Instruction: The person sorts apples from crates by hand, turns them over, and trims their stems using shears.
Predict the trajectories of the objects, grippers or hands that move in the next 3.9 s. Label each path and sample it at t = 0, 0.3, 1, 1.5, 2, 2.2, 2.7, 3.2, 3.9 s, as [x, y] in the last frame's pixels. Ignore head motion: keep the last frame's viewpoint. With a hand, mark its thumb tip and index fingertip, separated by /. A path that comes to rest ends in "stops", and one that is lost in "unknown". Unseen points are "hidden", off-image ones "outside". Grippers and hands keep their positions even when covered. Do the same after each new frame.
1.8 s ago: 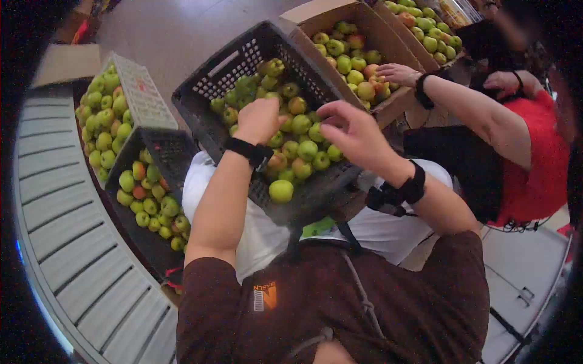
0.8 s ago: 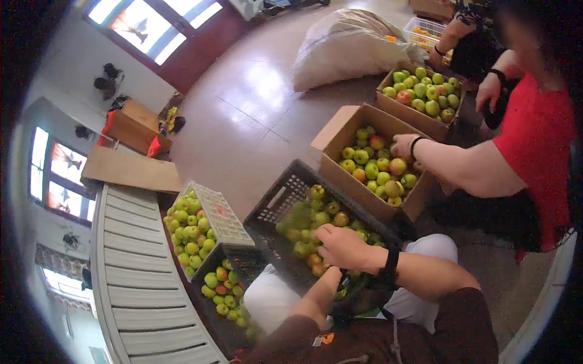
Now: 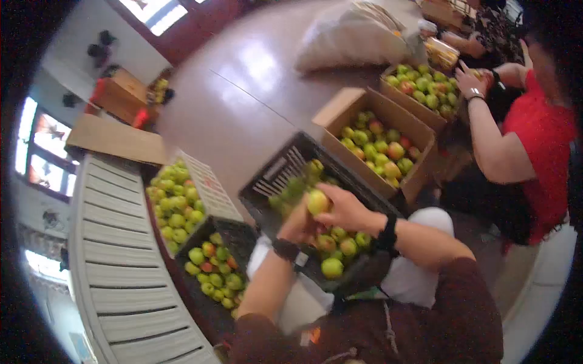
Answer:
yellow-green apple: [317, 202] [330, 171] [399, 163] [397, 165] [392, 171] [392, 171] hidden hidden hidden
left hand: [307, 191]/[329, 200] [296, 185]/[311, 197] [276, 173]/[291, 177] [277, 175]/[291, 179] [281, 176]/[292, 180] [284, 178]/[292, 181] [317, 205]/[317, 205] [336, 262]/[331, 253] [348, 232]/[343, 221]
right hand: [318, 215]/[319, 185] [338, 163]/[335, 165] [405, 169]/[403, 155] [406, 172]/[403, 154] [392, 161]/[391, 154] [356, 153]/[357, 150] [319, 227]/[312, 217] [317, 212]/[317, 209] [319, 203]/[317, 201]

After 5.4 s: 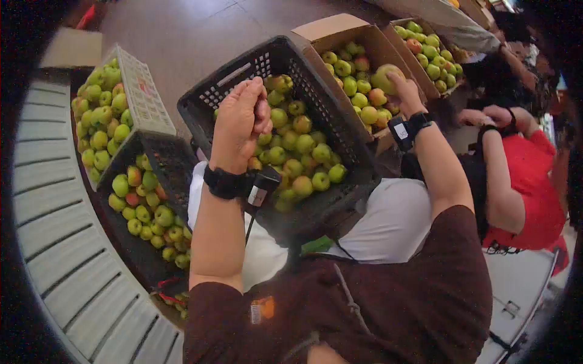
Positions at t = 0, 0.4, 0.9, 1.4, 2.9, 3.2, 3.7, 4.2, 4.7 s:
large green apple: [386, 79] [382, 97] [376, 96] hidden hidden hidden hidden hidden hidden
pale green apple: hidden hidden hidden hidden [315, 129] [295, 119] [314, 125] [384, 109] [370, 117]
left hand: [255, 79]/[261, 95] [248, 72]/[259, 86] [258, 68]/[270, 80] [279, 79]/[285, 91] [310, 114]/[318, 119] [282, 99]/[312, 110] [298, 107]/[312, 130] [283, 86]/[288, 103] [277, 79]/[282, 89]
right hand: [388, 73]/[389, 76] [379, 93]/[392, 90] [376, 90]/[385, 90] [366, 109]/[363, 80] [329, 110]/[326, 97] [313, 121]/[301, 97] [317, 142]/[309, 107] [378, 110]/[386, 97] [370, 122]/[372, 108]

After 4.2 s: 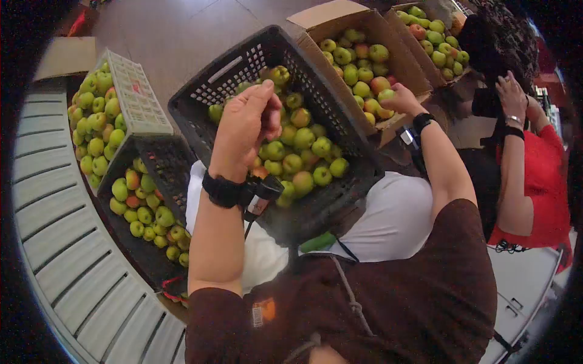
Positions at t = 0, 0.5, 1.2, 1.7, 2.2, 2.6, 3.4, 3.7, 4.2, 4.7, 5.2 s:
pale green apple: [387, 99] [373, 108] hidden hidden hidden hidden hidden hidden hidden hidden hidden
green apple with faint blush: hidden hidden hidden hidden hidden hidden [309, 131] [386, 86] [374, 112] stops
left hand: [268, 83]/[274, 102] [261, 75]/[268, 86] [274, 98]/[276, 103] [324, 158]/[322, 146] [317, 170]/[332, 157] [342, 123]/[342, 127] [283, 105]/[295, 112] [253, 88]/[261, 96] [230, 70]/[245, 90] [255, 85]/[260, 88] [282, 97]/[285, 115]
right hand: [381, 100]/[390, 86] [373, 112]/[375, 98] [339, 111]/[338, 89] [346, 148]/[348, 139] [358, 154]/[361, 144] [356, 137]/[361, 126] [309, 146]/[310, 105] [381, 86]/[387, 75] [376, 121]/[373, 103] [397, 70]/[397, 56] [314, 161]/[314, 148]

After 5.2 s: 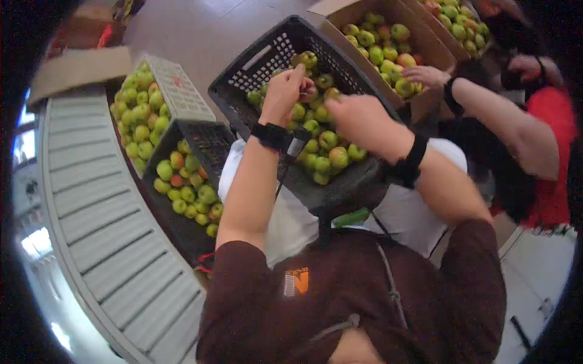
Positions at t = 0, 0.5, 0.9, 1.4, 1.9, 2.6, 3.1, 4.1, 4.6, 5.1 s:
green apple: hidden hidden hidden hidden [327, 99] [417, 73] [404, 88] stops
left hand: [302, 67]/[307, 82] [354, 127]/[348, 120] [360, 139]/[354, 131] [362, 100]/[360, 104] [323, 91]/[320, 93] [248, 59]/[261, 77] [243, 52]/[257, 64] [315, 117]/[311, 110] [331, 137]/[325, 129] [326, 103]/[327, 99]
right hand: [335, 118]/[334, 108] [375, 92]/[373, 90] [383, 96]/[383, 93] [374, 99]/[371, 94] [339, 119]/[337, 82] [413, 78]/[420, 65] [407, 92]/[403, 78] [309, 114]/[306, 100] [319, 105]/[322, 97] [322, 106]/[333, 81]

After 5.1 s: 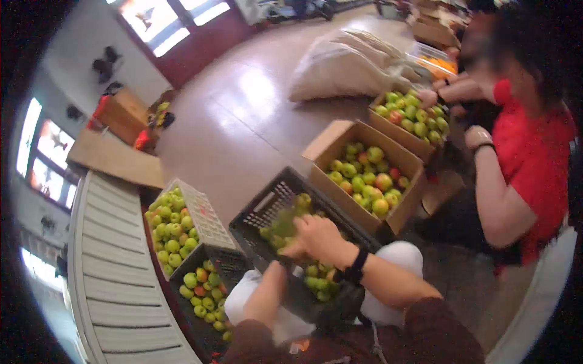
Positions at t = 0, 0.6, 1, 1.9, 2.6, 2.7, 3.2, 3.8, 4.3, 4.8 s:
green and red apple: hidden [295, 231] [296, 227] [357, 194] [359, 191] [357, 193] hidden hidden hidden hidden
left hand: [312, 236]/[315, 232] [288, 223]/[305, 224] [291, 224]/[306, 229] [268, 220]/[270, 228] [268, 208]/[272, 218] [268, 208]/[273, 218] [267, 214]/[271, 216] [244, 216]/[254, 223] [241, 226]/[252, 233] [287, 222]/[292, 228]
right hand: [297, 243]/[302, 225] [295, 248]/[297, 216] [295, 241]/[299, 209] [355, 185]/[356, 193] [354, 194]/[360, 185] [357, 196]/[361, 186] [335, 199]/[336, 194] [305, 321]/[301, 311] [301, 274]/[302, 268] [321, 245]/[318, 239]

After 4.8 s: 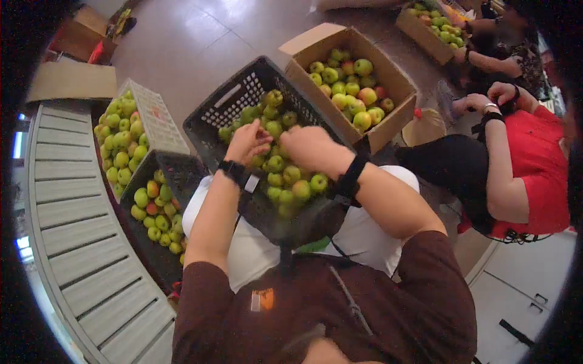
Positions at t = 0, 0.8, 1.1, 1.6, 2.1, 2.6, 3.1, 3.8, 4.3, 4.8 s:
yellow-green apple: hidden hidden hidden [291, 142] [273, 148] [264, 134] [265, 136] [383, 91] [386, 103] [384, 102]
left hand: [255, 120]/[261, 128] [297, 159]/[292, 145] [314, 154]/[310, 142] [291, 129]/[303, 131] [279, 148]/[285, 140] [252, 118]/[274, 123] [263, 129]/[275, 129] [248, 115]/[256, 118] [247, 111]/[254, 111] [255, 107]/[261, 110]
right hand: [298, 153]/[295, 145] [321, 143]/[318, 134] [313, 144]/[313, 135] [305, 149]/[303, 131] [276, 172]/[280, 139] [269, 155]/[269, 113] [266, 155]/[263, 116] [373, 92]/[389, 81] [380, 103]/[389, 96] [380, 103]/[382, 93]

